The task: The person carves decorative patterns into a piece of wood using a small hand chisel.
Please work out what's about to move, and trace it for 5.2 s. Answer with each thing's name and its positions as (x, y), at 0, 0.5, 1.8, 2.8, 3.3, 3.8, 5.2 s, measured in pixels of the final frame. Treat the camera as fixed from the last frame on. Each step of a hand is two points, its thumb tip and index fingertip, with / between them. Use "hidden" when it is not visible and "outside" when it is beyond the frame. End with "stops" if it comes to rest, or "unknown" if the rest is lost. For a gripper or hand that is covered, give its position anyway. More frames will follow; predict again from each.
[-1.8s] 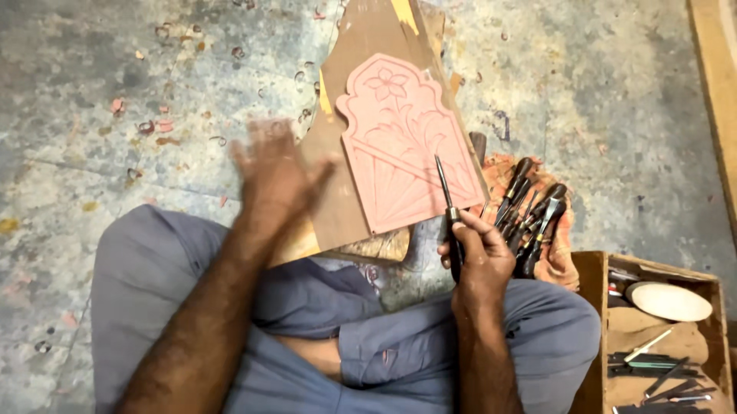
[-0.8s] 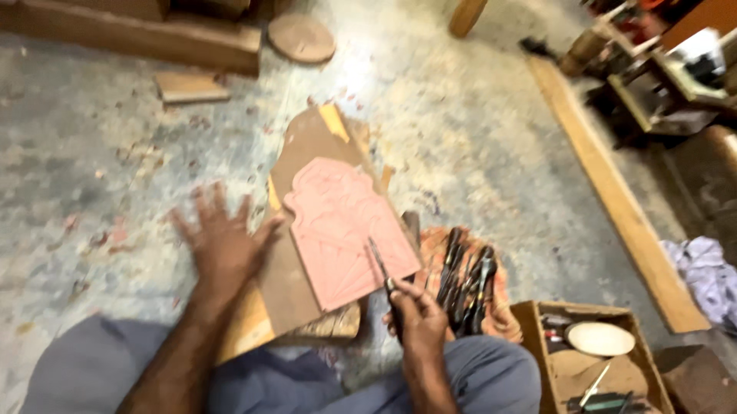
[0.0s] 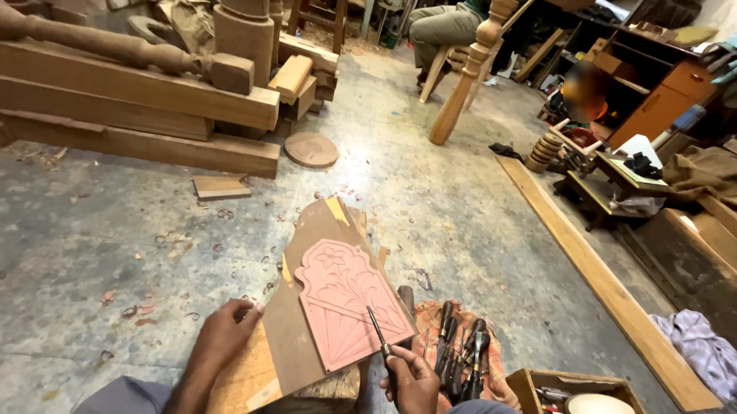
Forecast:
small chisel with black handle and brass ferrule: (386, 348) (387, 355) (380, 357) (389, 344) (393, 328) (404, 359) (382, 343)
left hand: (259, 308)/(251, 306) (261, 312)/(255, 316) outside/(303, 392) (245, 390)/(264, 361) (303, 325)/(312, 311) (320, 346)/(290, 285) (326, 332)/(297, 281)
right hand: (393, 357)/(392, 350) (393, 362)/(392, 353) (388, 365)/(387, 354) (397, 352)/(394, 340) (399, 333)/(398, 324) (413, 368)/(412, 356) (388, 350)/(387, 342)

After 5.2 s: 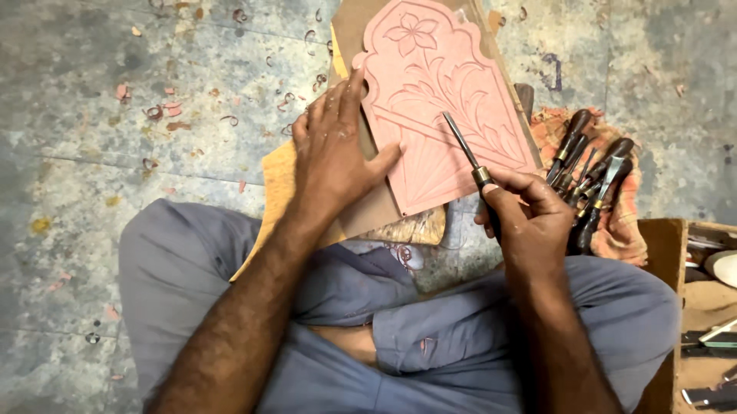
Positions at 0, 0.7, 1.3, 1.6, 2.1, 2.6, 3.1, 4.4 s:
small chisel with black handle and brass ferrule: (481, 177) (401, 193) (376, 184) (430, 182) (430, 197) (432, 186) (425, 138) (430, 89)
left hand: (397, 151)/(354, 69) (386, 155)/(328, 69) (375, 143)/(321, 64) (385, 152)/(322, 67) (351, 110)/(335, 90) (368, 140)/(329, 87) (356, 152)/(334, 99) (331, 133)/(326, 107)
right hand: (490, 190)/(489, 176) (403, 208)/(406, 188) (376, 201)/(384, 174) (432, 206)/(445, 169) (450, 214)/(451, 184) (444, 209)/(448, 179) (450, 142)/(470, 109) (380, 120)/(385, 116)

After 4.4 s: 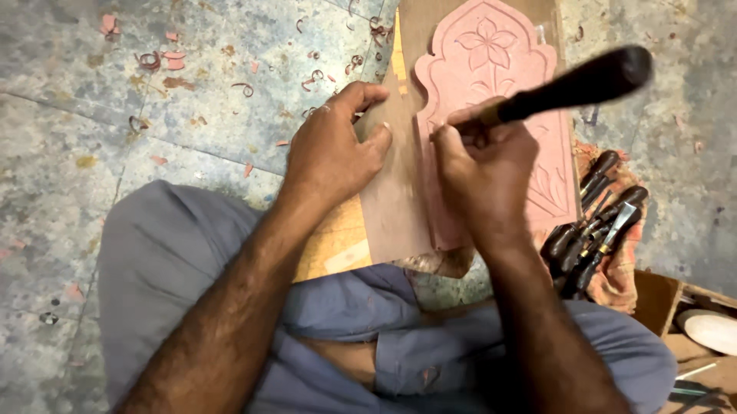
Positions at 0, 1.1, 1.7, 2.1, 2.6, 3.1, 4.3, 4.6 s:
small chisel with black handle and brass ferrule: (512, 108) (536, 117) (535, 116) (532, 114) (547, 112) (533, 116) (526, 114) (540, 126)
left hand: (383, 131)/(379, 96) (428, 166)/(399, 94) (425, 181)/(402, 95) stops
right hand: (442, 128)/(449, 124) (463, 129)/(479, 121) (458, 115)/(463, 132) (456, 114)/(460, 126) (468, 108)/(469, 122) (457, 114)/(458, 126) (456, 109)/(468, 116) (470, 112)/(473, 119)

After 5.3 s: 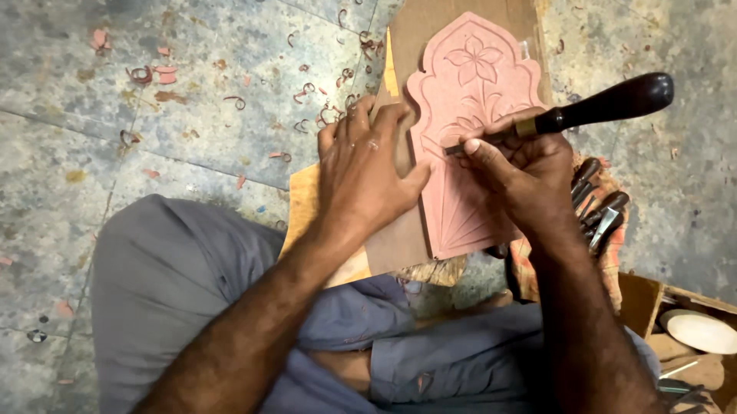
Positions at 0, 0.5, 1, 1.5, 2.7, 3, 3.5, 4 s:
small chisel with black handle and brass ferrule: (548, 121) (532, 115) (507, 95) (549, 95) (542, 128) (547, 142) (535, 138) (532, 137)
left hand: (427, 169)/(401, 107) (426, 192)/(411, 110) (426, 191)/(412, 109) (423, 191)/(407, 111) (395, 143)/(397, 101) (395, 145)/(398, 109) (401, 153)/(401, 109) (424, 183)/(408, 110)
right hand: (473, 145)/(478, 135) (464, 143)/(473, 129) (449, 142)/(457, 131) (475, 139)/(477, 132) (477, 143)/(479, 136) (477, 139)/(477, 143) (468, 135)/(470, 145) (466, 133)/(463, 140)

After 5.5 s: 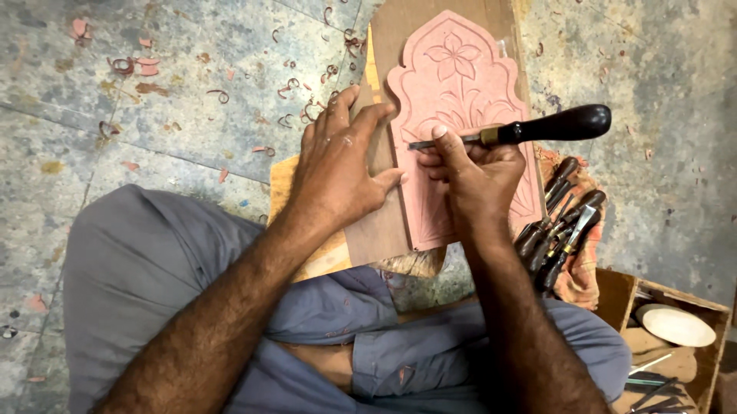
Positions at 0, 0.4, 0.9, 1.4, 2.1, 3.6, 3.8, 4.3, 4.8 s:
small chisel with black handle and brass ferrule: (506, 133) (499, 131) (511, 138) (508, 138) (504, 142) (514, 144) (508, 147) (470, 193) (500, 200)
left hand: (400, 180)/(385, 106) (399, 177)/(385, 104) (401, 180)/(386, 107) (400, 180)/(384, 108) (400, 180)/(386, 107) (398, 179)/(394, 112) (400, 175)/(398, 102) (403, 179)/(410, 167) (375, 111)/(345, 46)
right hand: (441, 130)/(440, 137) (437, 128)/(435, 136) (449, 130)/(452, 136) (447, 133)/(443, 142) (445, 134)/(440, 144) (466, 136)/(458, 144) (461, 138)/(454, 143) (480, 228)/(479, 182) (495, 208)/(488, 193)

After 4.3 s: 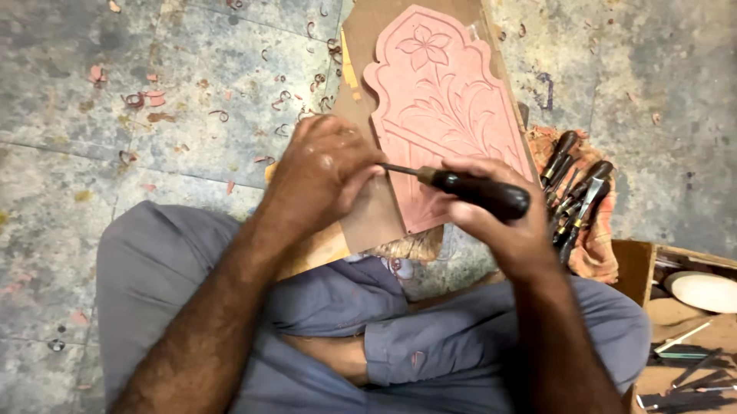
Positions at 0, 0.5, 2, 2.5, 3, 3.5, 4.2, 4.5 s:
small chisel with black handle and brass ferrule: (440, 179) (489, 182) (421, 218) (421, 221) (412, 218) (409, 216) (406, 220) (405, 213)
left hand: (376, 174)/(380, 161) (345, 110)/(302, 53) (411, 184)/(347, 93) (409, 181)/(347, 92) (405, 182)/(346, 93) (403, 179)/(346, 90) (396, 182)/(343, 90) (395, 177)/(342, 92)
right hand: (453, 214)/(449, 166) (483, 191)/(476, 176) (430, 209)/(409, 188) (428, 206)/(406, 187) (421, 206)/(402, 187) (418, 201)/(398, 184) stops

